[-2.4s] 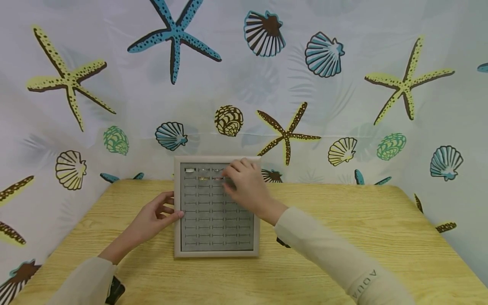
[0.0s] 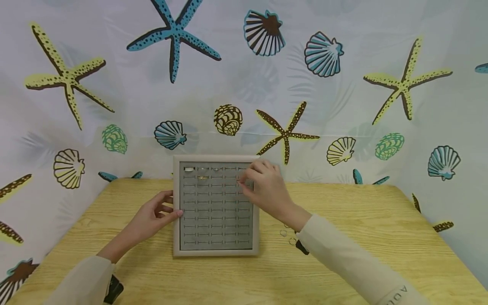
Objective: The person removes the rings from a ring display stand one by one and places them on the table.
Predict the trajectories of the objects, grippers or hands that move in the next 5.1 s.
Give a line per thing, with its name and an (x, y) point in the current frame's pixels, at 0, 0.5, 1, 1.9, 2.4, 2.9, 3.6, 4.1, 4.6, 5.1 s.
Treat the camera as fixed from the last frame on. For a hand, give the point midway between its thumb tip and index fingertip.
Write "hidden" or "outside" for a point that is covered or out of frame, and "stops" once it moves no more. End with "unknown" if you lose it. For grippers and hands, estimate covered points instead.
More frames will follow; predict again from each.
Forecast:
thin rose gold ring: (238, 182) (272, 194) (299, 213) (309, 229) stops
right hand: (229, 181) (260, 192) (283, 208) (291, 223) (291, 224) (281, 205) (246, 185) (226, 174) (211, 169) (206, 167)

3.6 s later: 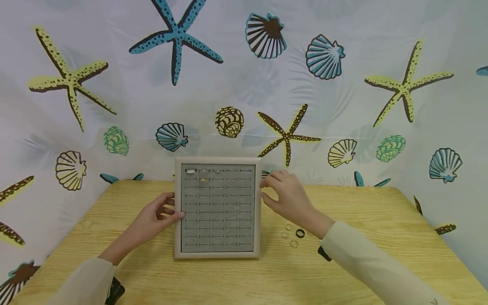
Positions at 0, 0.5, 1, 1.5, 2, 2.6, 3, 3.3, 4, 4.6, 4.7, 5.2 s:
silver ring with small stone: (217, 172) (217, 172) (217, 172) (217, 172) (217, 172) (217, 172) (218, 172) (225, 173) (270, 200) (297, 230) (298, 232) (304, 243)
right hand: (247, 187) (227, 176) (213, 171) (208, 169) (207, 169) (209, 168) (209, 168) (216, 172) (256, 195) (279, 223) (281, 226) (286, 236)

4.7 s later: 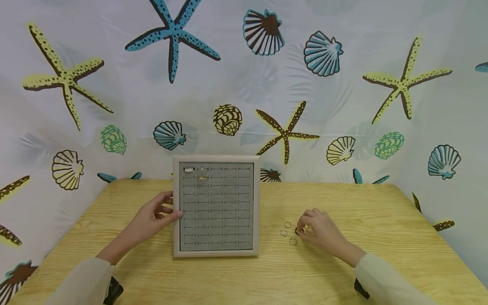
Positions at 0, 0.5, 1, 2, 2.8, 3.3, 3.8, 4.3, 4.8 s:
silver ring with small stone: (297, 230) (303, 241) stops
right hand: (280, 224) (285, 234) (285, 236) (270, 204) (233, 188) (211, 183) (198, 177) (194, 176) (193, 176)

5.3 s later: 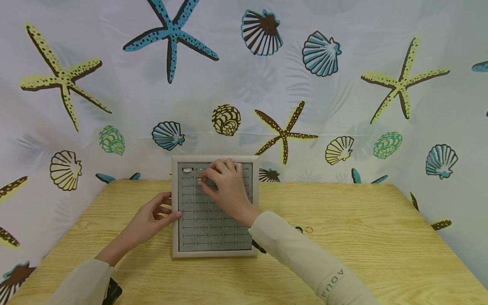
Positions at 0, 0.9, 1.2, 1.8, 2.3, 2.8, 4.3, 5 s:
gold ring: (200, 179) (207, 183) (224, 190) (266, 198) (287, 207) (296, 213) (299, 222) (299, 222)
right hand: (191, 177) (199, 181) (215, 186) (251, 194) (270, 203) (279, 209) (281, 216) (271, 196)

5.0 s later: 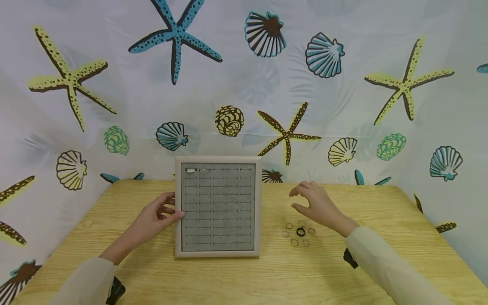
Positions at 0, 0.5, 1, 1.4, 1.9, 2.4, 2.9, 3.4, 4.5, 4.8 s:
silver ring with ornament: (204, 170) (204, 170) (204, 170) (204, 170) (204, 170) (204, 170) (204, 170) (204, 170) (240, 172) (262, 180)
right hand: (273, 196) (256, 191) (237, 187) (222, 180) (208, 173) (198, 169) (196, 168) (194, 169) (229, 172) (248, 178)

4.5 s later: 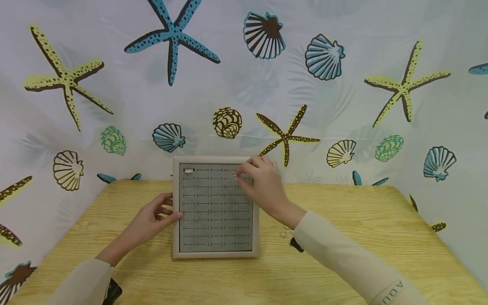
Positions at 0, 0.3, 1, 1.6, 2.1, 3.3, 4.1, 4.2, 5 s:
silver ring with ornament: (236, 175) (257, 184) (293, 218) (311, 238) (311, 245) (311, 247) (311, 247) (311, 247) hidden
right hand: (225, 175) (244, 182) (276, 212) (291, 230) (293, 237) (285, 220) (246, 195) (242, 194) (203, 183)

